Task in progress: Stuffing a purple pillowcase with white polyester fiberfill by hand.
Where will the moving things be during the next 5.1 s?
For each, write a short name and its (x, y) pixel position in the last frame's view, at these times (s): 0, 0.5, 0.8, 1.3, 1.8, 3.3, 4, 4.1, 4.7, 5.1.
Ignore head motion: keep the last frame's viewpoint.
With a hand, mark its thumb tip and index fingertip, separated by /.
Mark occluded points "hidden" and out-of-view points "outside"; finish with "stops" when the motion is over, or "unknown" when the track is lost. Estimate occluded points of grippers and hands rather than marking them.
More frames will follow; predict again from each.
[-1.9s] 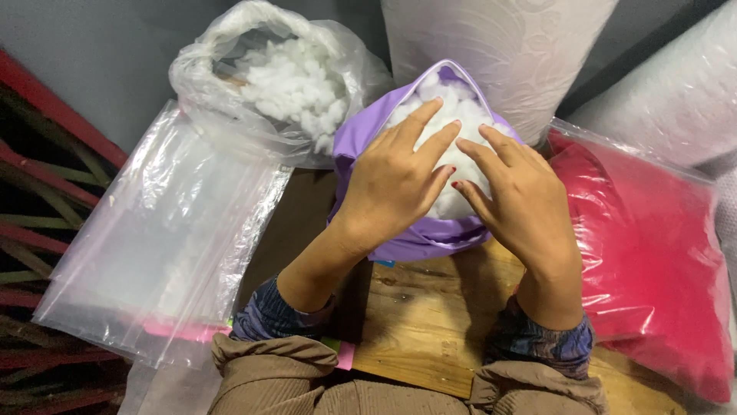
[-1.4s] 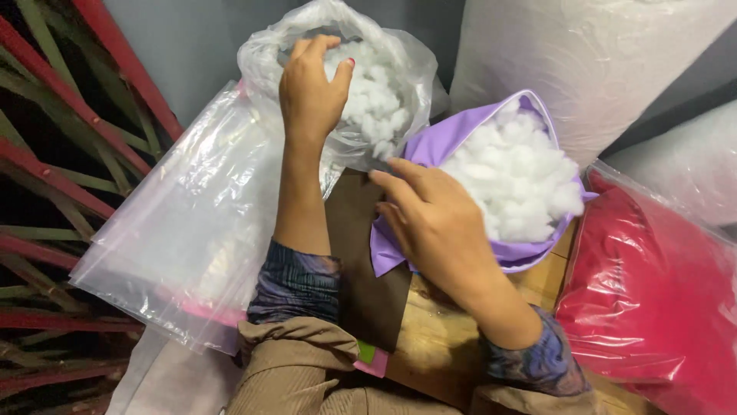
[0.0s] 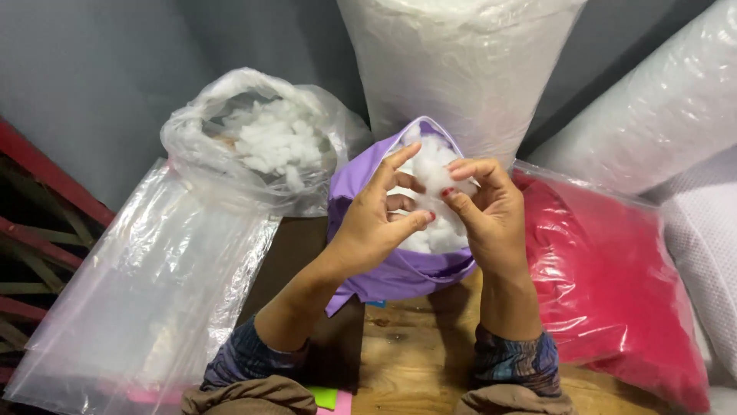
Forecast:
white fiberfill clump: (435, 173) (428, 184) (420, 193) (421, 175) (404, 192) hidden hidden hidden hidden hidden
white fiberfill clump: hidden hidden hidden hidden hidden hidden hidden hidden (255, 140) (281, 125)
left hand: (428, 217)/(413, 141) (426, 209)/(416, 138) (426, 202)/(428, 172) (403, 170)/(405, 172) (400, 201)/(415, 187) (401, 189)/(415, 176) (224, 135)/(219, 121) (241, 143)/(235, 132) (233, 144)/(244, 133) (249, 116)/(260, 99)
right hand: (446, 186)/(459, 175) (438, 193)/(443, 175) (445, 190)/(433, 185) (458, 192)/(460, 183) (489, 193)/(514, 160) (460, 185)/(471, 147) (321, 226)/(310, 198) (269, 220)/(254, 196) (261, 139)/(270, 138) (290, 95)/(294, 94)

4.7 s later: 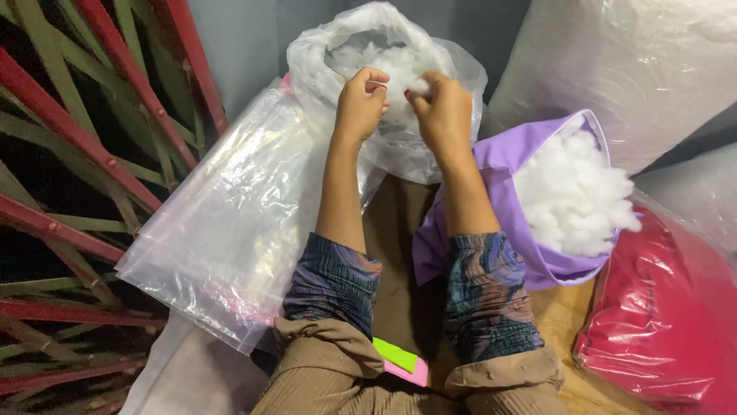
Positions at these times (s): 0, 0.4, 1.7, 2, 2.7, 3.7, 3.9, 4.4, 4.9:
white fiberfill clump: (400, 92) (490, 90) (627, 213) (624, 192) (603, 177) (570, 196) (564, 194) (601, 202) (613, 194)
left hand: (377, 91)/(389, 81) (470, 71)/(466, 54) (639, 246)/(626, 152) (597, 190)/(600, 154) (597, 177)/(589, 185) (592, 200)/(610, 157) (577, 189)/(612, 156) (601, 238)/(643, 171) (604, 197)/(623, 165)
right hand: (409, 93)/(416, 94) (523, 61)/(527, 60) (649, 219)/(659, 204) (697, 212)/(660, 177) (677, 206)/(657, 198) (592, 207)/(594, 204) (604, 205)/(626, 178) (623, 212)/(622, 208) (609, 217)/(621, 197)

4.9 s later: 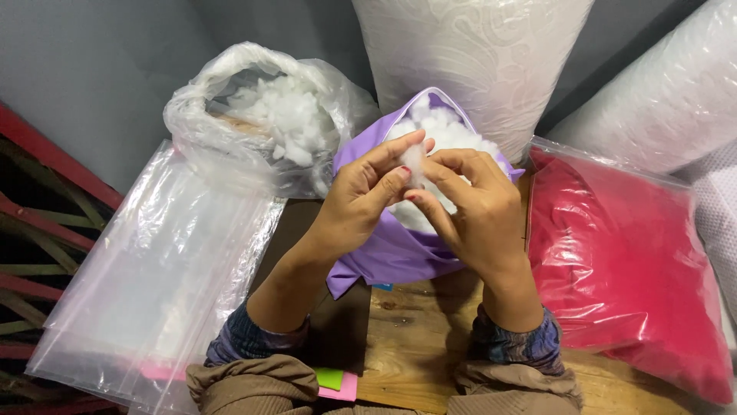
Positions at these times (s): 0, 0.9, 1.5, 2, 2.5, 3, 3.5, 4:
white fiberfill clump: (415, 165) (427, 178) (482, 155) hidden hidden hidden hidden hidden
left hand: (407, 170)/(422, 133) (436, 201)/(431, 153) (426, 234)/(440, 204) (433, 364)/(473, 344) (408, 345)/(443, 324) (363, 181)/(346, 147) (332, 168)/(329, 165) (440, 188)/(444, 156)
right hand: (411, 189)/(420, 165) (439, 178)/(438, 157) (493, 150)/(500, 147) (422, 201)/(419, 202) (495, 168)/(502, 146) (391, 206)/(379, 162) (395, 213)/(385, 210) (466, 174)/(461, 140)

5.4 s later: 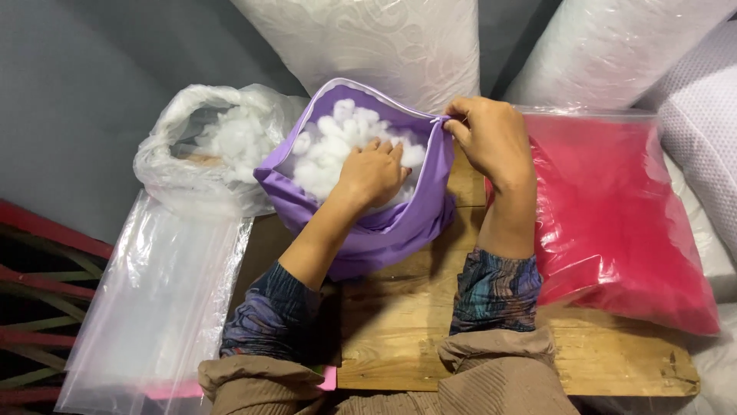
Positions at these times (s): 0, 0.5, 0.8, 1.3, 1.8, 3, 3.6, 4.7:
purple pillowcase: (359, 184) (355, 184) (356, 184) (342, 188) (352, 180) (361, 152) (349, 152) (349, 152)
left hand: (405, 169)/(400, 147) (264, 185)/(246, 147) (263, 179)/(263, 172) (229, 158)/(237, 159) (235, 152)/(241, 158) (358, 180)/(336, 177) (237, 147)/(217, 132) (138, 136)/(167, 122)
right hand: (449, 127)/(448, 118) (399, 125)/(395, 109) (308, 198)/(296, 183) (327, 185)/(311, 170) (434, 139)/(431, 132) (452, 111)/(449, 104) (319, 212)/(316, 192) (175, 135)/(173, 133)

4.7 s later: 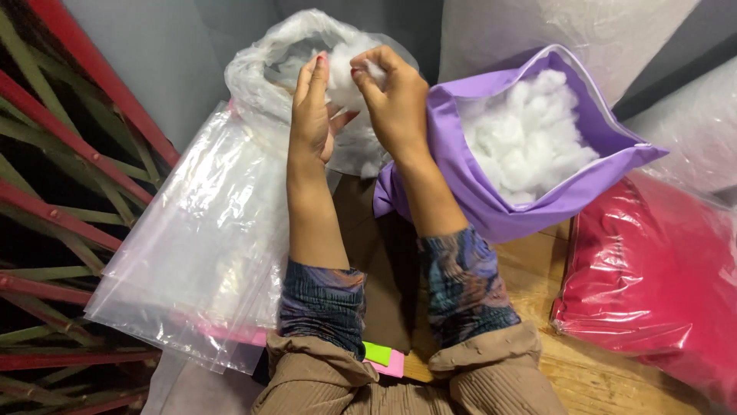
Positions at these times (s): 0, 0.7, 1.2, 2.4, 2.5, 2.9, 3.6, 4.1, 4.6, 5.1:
purple pillowcase: (524, 150) (524, 150) (524, 150) (503, 210) (499, 181) (519, 169) stops
white fiberfill clump: (348, 78) (522, 116) (523, 142) hidden hidden hidden hidden hidden hidden hidden
white fiberfill clump: hidden hidden hidden (359, 202) (359, 202) (359, 202) (408, 214) (468, 228) (635, 171) (630, 174)
left hand: (320, 57)/(327, 50) (522, 135)/(522, 130) (488, 169)/(508, 135) (495, 217)/(483, 192) (478, 194)/(471, 178) (493, 187)/(505, 144) (464, 174)/(478, 146) (373, 152)/(371, 141) (354, 165)/(347, 164) (491, 179)/(501, 160)
right hand: (356, 70)/(354, 68) (611, 131)/(607, 98) (537, 169)/(557, 148) (536, 229)/(560, 218) (516, 209)/(529, 199) (534, 186)/(551, 137) (386, 222)/(369, 208) (488, 232)/(480, 223) (647, 180)/(645, 173) (494, 201)/(514, 146)

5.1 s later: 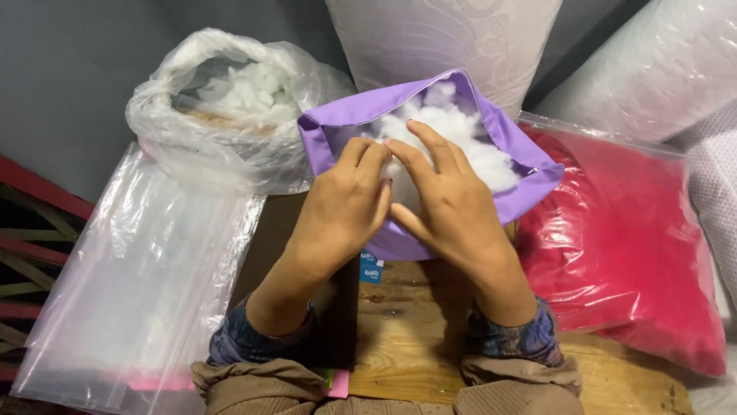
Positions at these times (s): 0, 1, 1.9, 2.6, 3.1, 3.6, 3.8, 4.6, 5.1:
purple pillowcase: (428, 164) (428, 164) (428, 164) (427, 175) (440, 290) (419, 283) (419, 283) (419, 283) (415, 271)
white fiberfill clump: (504, 158) (507, 161) (455, 158) hidden hidden hidden hidden hidden hidden
left hand: (381, 182)/(386, 160) (396, 163)/(399, 129) (384, 180)/(412, 145) (379, 174)/(374, 167) (384, 283)/(378, 273) (405, 339)/(394, 293) (379, 321)/(407, 283) (392, 294)/(388, 301) (387, 293)/(389, 279)
right hand: (391, 204)/(391, 144) (506, 157)/(514, 135) (467, 136)/(477, 132) (409, 191)/(418, 178) (461, 306)/(445, 275) (468, 379)/(468, 303) (457, 383)/(444, 328) (523, 306)/(511, 272) (418, 301)/(414, 298)

